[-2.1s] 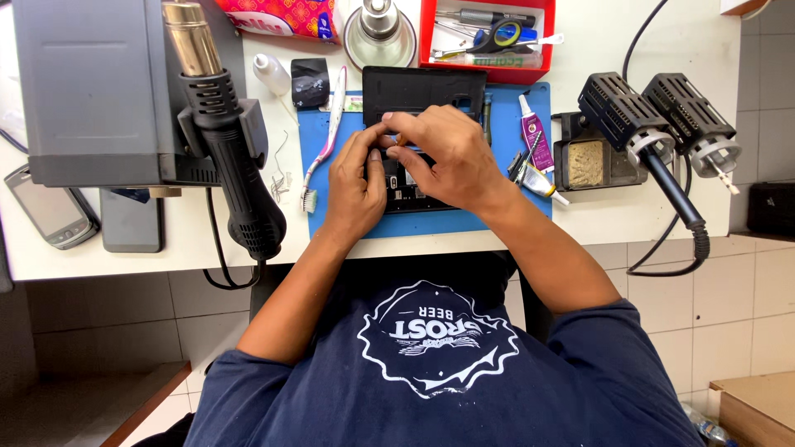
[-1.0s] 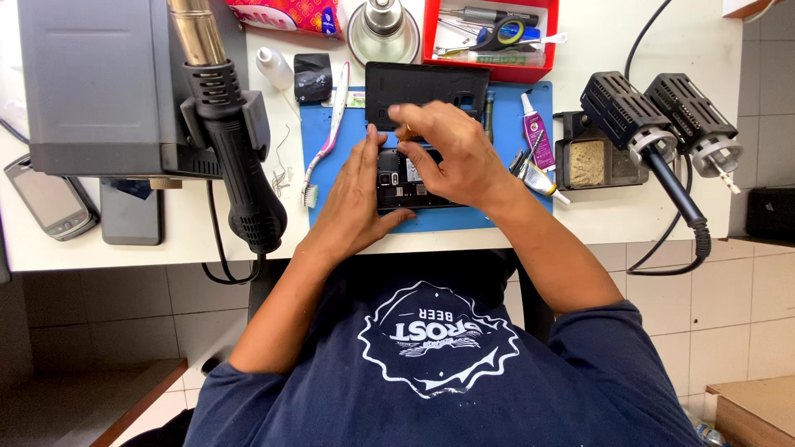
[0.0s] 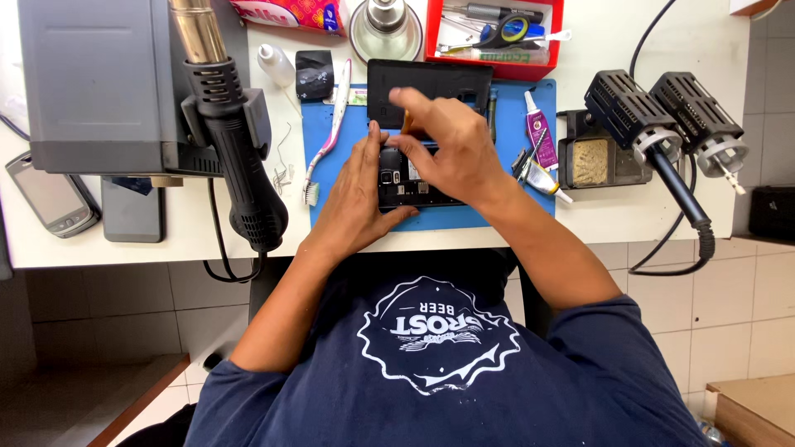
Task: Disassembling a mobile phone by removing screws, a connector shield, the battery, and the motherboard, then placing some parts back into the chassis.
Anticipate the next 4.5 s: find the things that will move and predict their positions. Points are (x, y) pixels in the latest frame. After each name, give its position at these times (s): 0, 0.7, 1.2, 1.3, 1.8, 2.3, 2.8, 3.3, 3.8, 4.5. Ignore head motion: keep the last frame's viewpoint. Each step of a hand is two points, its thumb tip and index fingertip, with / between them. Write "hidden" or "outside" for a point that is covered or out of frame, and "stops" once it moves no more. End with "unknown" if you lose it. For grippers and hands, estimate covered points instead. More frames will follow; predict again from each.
gold precision screwdriver: (406, 122) (400, 135) (493, 112) (499, 113) (526, 115) (544, 117) (547, 114) (548, 112) (527, 108) (518, 125)
left hand: (415, 214)/(374, 123) (414, 213)/(376, 125) (416, 212)/(377, 127) (415, 213)/(377, 127) (418, 211)/(380, 129) (390, 193)/(361, 128) (410, 215)/(378, 134) (410, 215)/(381, 136) (410, 215)/(392, 143) (407, 219)/(388, 139)
right hand: (391, 137)/(392, 92) (388, 144)/(382, 117) (470, 125)/(507, 71) (480, 120)/(517, 70) (503, 119)/(547, 69) (529, 116)/(590, 69) (538, 111)/(595, 66) (537, 110)/(595, 66) (499, 110)/(548, 57) (502, 135)/(525, 90)

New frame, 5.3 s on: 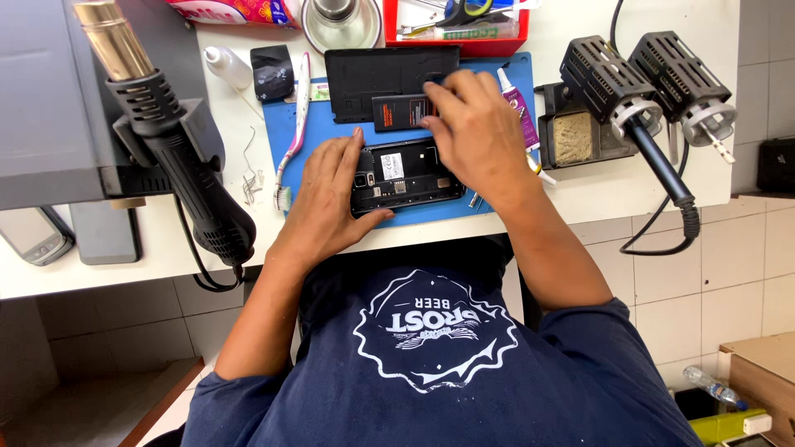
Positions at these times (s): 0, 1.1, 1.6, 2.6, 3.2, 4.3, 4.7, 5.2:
black phone battery with orange label: (407, 112) (441, 120) (411, 146) (425, 137) (391, 157) (403, 158) hidden hidden
black phone back cover: (390, 78) (390, 78) (390, 78) (390, 78) (390, 78) (391, 103) (410, 139) (390, 164)
black smartphone body: (406, 175) (399, 170) (401, 177) (393, 170) (393, 169) (381, 189) stops
left hand: (391, 213)/(359, 132) (391, 208)/(351, 130) (397, 164)/(397, 160) (365, 179)/(348, 138) (379, 204)/(358, 149) (329, 117)/(328, 128) (364, 134)/(365, 151) (283, 149)/(291, 125)
right hand: (426, 117)/(428, 86) (440, 131)/(459, 68) (414, 160)/(425, 131) (421, 153)/(411, 110) (395, 173)/(390, 162) (449, 85)/(454, 75) (415, 221)/(410, 104) (399, 201)/(377, 149)

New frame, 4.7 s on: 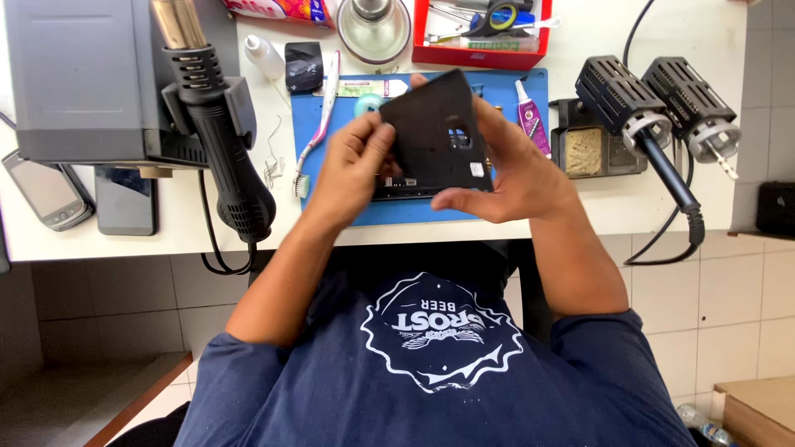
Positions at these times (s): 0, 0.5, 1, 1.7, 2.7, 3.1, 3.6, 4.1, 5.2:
black phone back cover: (436, 134) (411, 160) (406, 168) (399, 154) (416, 126) (415, 106) (408, 79) (405, 90) (429, 94)
black smartphone body: (405, 184) (405, 184) (401, 168) (397, 152) (416, 124) (416, 104) (410, 77) (405, 88) (429, 93)
left hand: (391, 128)/(390, 145) (314, 133)/(324, 112) (334, 139)/(337, 117) (357, 134)/(370, 125) (355, 110)/(380, 106) (350, 104)/(376, 107) (424, 153)/(430, 164) (430, 177)/(419, 169) (387, 126)/(366, 94)
right hand: (435, 210)/(445, 94) (416, 196)/(401, 144) (416, 207)/(401, 160) (396, 191)/(399, 139) (459, 91)/(441, 99) (473, 118)/(458, 123) (479, 101)/(446, 106) (454, 158)/(452, 139) (434, 128)/(459, 102)

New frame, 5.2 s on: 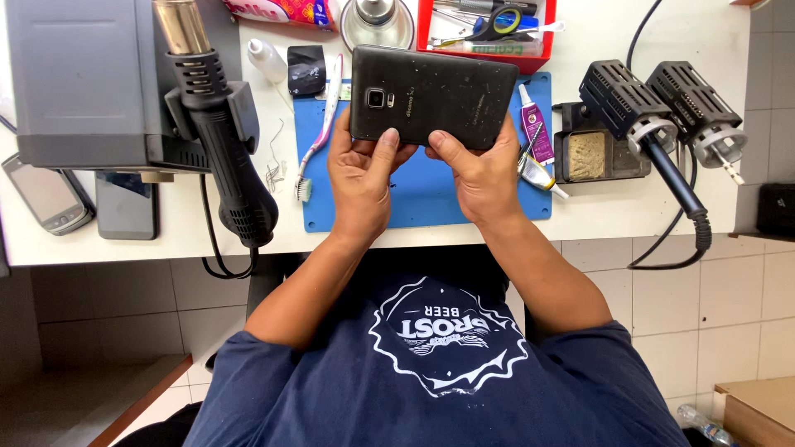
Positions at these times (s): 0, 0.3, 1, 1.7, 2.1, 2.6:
black phone back cover: (431, 99) (434, 105) (420, 148) (398, 163) (403, 169) (406, 169)
black smartphone body: (431, 99) (434, 105) (420, 145) (398, 163) (403, 169) (406, 169)
left hand: (389, 132)/(367, 99) (383, 140)/(378, 112) (349, 123)/(365, 116) (350, 143)/(344, 120) (363, 168)/(350, 139) (370, 176)/(361, 147)
right hand: (436, 133)/(461, 108) (464, 133)/(469, 109) (470, 131)/(475, 103) (414, 200)/(418, 122) (433, 200)/(430, 135) (424, 211)/(423, 142)

